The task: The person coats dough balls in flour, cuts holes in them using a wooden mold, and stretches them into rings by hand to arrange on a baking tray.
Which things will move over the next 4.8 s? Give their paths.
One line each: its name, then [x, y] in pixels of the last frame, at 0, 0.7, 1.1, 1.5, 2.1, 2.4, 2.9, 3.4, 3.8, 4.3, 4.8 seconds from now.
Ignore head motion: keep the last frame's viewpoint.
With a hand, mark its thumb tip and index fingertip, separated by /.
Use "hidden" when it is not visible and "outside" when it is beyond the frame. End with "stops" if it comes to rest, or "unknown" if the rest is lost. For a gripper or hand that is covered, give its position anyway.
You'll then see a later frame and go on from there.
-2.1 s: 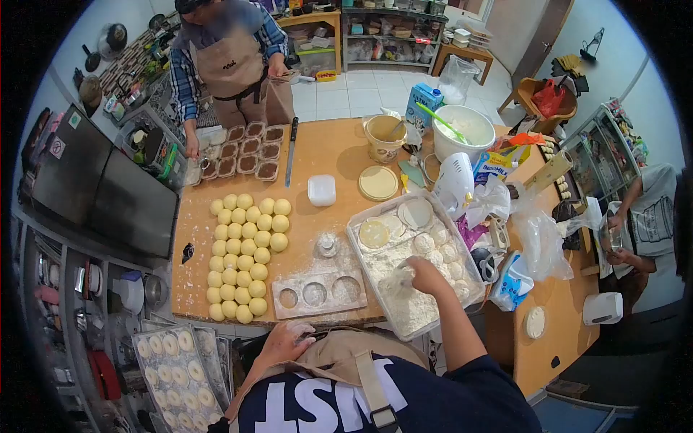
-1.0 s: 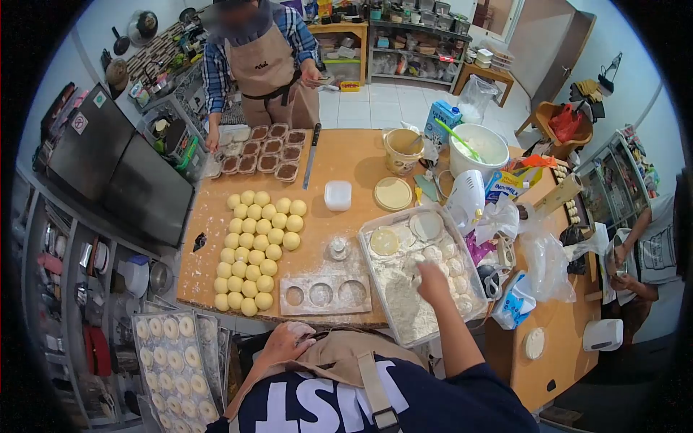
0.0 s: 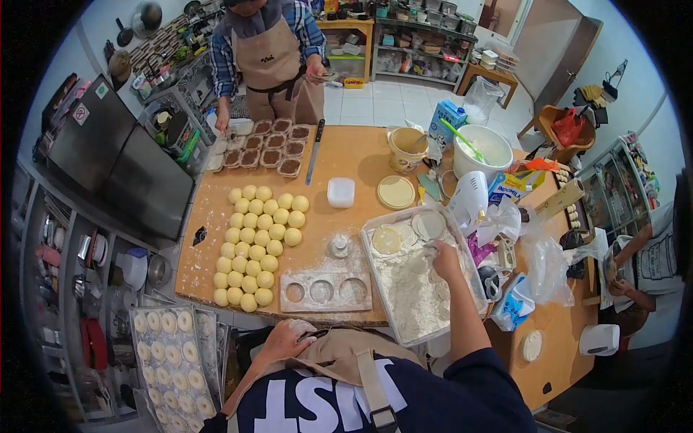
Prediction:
pale yellow dough ball: [235, 196] [235, 196] [235, 196] [232, 200] [224, 188] [225, 188] [286, 227] [363, 272] [420, 302] [409, 298] [413, 284]
right hand: [434, 256]/[432, 243] [456, 283]/[458, 269] [258, 240]/[250, 225] [232, 202]/[225, 195] [225, 194]/[217, 182] [224, 196]/[217, 178] [407, 292]/[408, 277] [399, 305]/[387, 295] [431, 298]/[421, 290] [412, 319]/[402, 304] [419, 295]/[412, 279]

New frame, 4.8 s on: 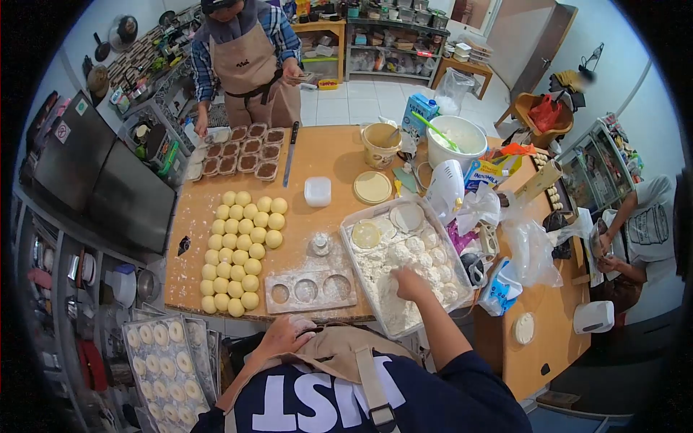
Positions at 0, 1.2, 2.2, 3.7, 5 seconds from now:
pale yellow dough ball: [396, 276] [428, 278] hidden hidden hidden
pale yellow dough ball: [209, 304] [209, 304] [207, 304] [380, 283] [404, 287]
left hand: [312, 338]/[313, 328] [299, 330]/[299, 322] [197, 335]/[198, 331] [295, 335]/[295, 326] [316, 336]/[316, 327]
right hand: [403, 286]/[395, 271] [436, 282]/[432, 271] [206, 310]/[199, 306] [405, 300]/[404, 279] [408, 301]/[400, 289]

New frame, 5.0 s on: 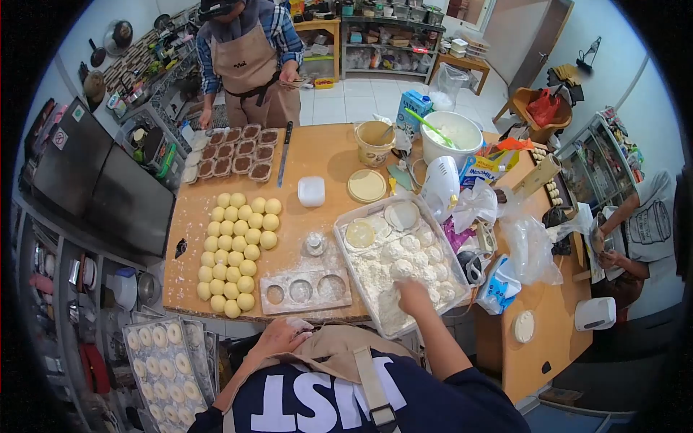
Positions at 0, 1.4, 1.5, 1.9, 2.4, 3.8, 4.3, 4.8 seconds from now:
pale yellow dough ball: [204, 291] [204, 291] [204, 291] [203, 289] [204, 286] [376, 286] [376, 285] [394, 310]
left hand: [309, 337]/[309, 328] [254, 336]/[255, 327] [239, 338]/[242, 329] [201, 351]/[201, 345] [195, 356]/[194, 348] [283, 328]/[285, 318] [303, 332]/[306, 321] [302, 334]/[302, 325]
right hand: [403, 301]/[395, 289] [348, 259]/[344, 236] [287, 269]/[279, 252] [202, 299]/[195, 293] [197, 295]/[196, 292] [405, 314]/[402, 293] [391, 292]/[383, 276] [406, 311]/[398, 302]

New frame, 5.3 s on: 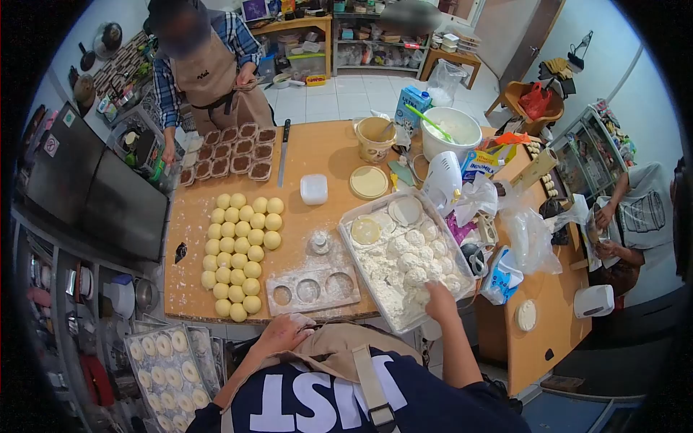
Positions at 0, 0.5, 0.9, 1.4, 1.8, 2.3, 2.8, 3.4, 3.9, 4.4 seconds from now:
pale yellow dough ball: [208, 279] [208, 279] [208, 279] [207, 281] [188, 278] [340, 250] [373, 267] [381, 275] [378, 273] [393, 290]
left hand: [311, 333]/[311, 324] [262, 335]/[262, 327] [217, 350]/[217, 342] [206, 367]/[207, 360] [210, 360]/[209, 352] [237, 339]/[239, 331] [295, 331]/[293, 321] [310, 334]/[311, 323] stops
right hand: [431, 301]/[426, 286] [391, 270]/[387, 246] [217, 291]/[206, 282] [207, 284]/[202, 279] [191, 284]/[181, 271] [340, 260]/[343, 241] [379, 273]/[367, 262] [390, 266]/[380, 260] [387, 276]/[377, 260] [396, 294]/[386, 283]

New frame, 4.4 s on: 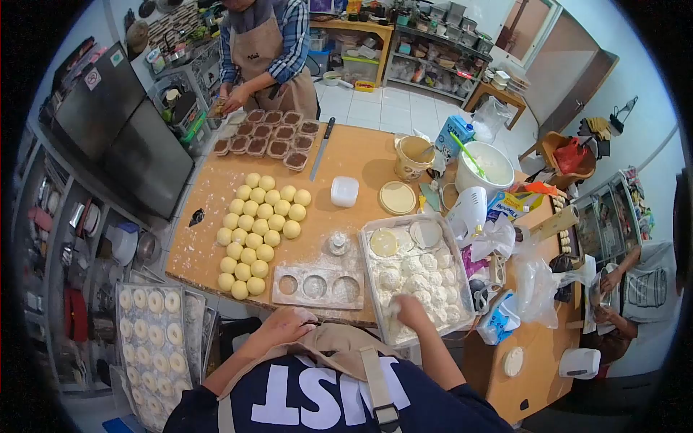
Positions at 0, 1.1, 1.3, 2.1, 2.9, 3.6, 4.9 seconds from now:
pale yellow dough ball: [395, 306] [400, 266] [389, 274] hidden hidden hidden hidden
pale yellow dough ball: [224, 235] [224, 235] [224, 235] [224, 238] [213, 228] [388, 278] [393, 306]
left hand: [312, 329]/[313, 320] [306, 332]/[306, 323] [302, 330]/[302, 322] [204, 321]/[203, 314] [199, 324]/[199, 317] [261, 313]/[263, 304] [318, 329]/[319, 320]
right hand: [398, 311]/[391, 298] [407, 275]/[402, 253] [402, 282]/[395, 264] [224, 241]/[216, 234] [210, 236]/[202, 221] [382, 287]/[387, 269] [401, 321]/[390, 306]

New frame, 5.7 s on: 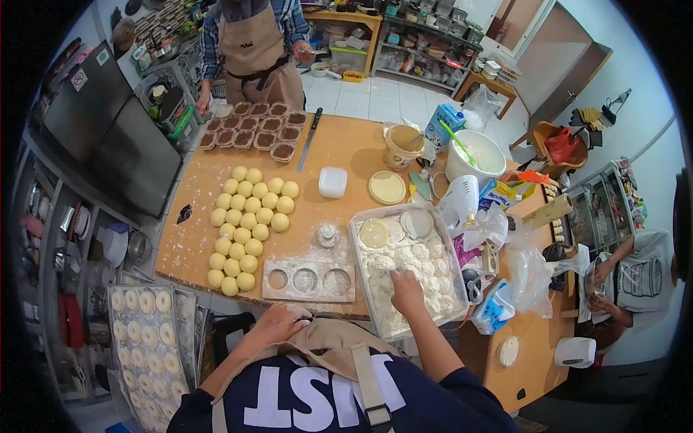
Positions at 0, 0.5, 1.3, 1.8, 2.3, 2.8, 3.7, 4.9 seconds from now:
pale yellow dough ball: [395, 275] [374, 268] [386, 294] hidden hidden hidden hidden hidden
pale yellow dough ball: [219, 216] [219, 216] [219, 216] [219, 216] [216, 218] [213, 217] [388, 300] [388, 301]
left hand: [307, 325]/[307, 317] [309, 327]/[309, 317] [303, 322]/[304, 314] [242, 318]/[242, 311] [194, 326]/[195, 319] [190, 326]/[193, 319] [257, 318]/[260, 310] [300, 323]/[301, 314]
right hand: [399, 290]/[393, 276] [382, 277]/[380, 270] [387, 303]/[383, 295] [285, 245]/[277, 230] [217, 221]/[210, 215] [214, 222]/[206, 211] [397, 312]/[398, 294] [397, 309]/[393, 295]

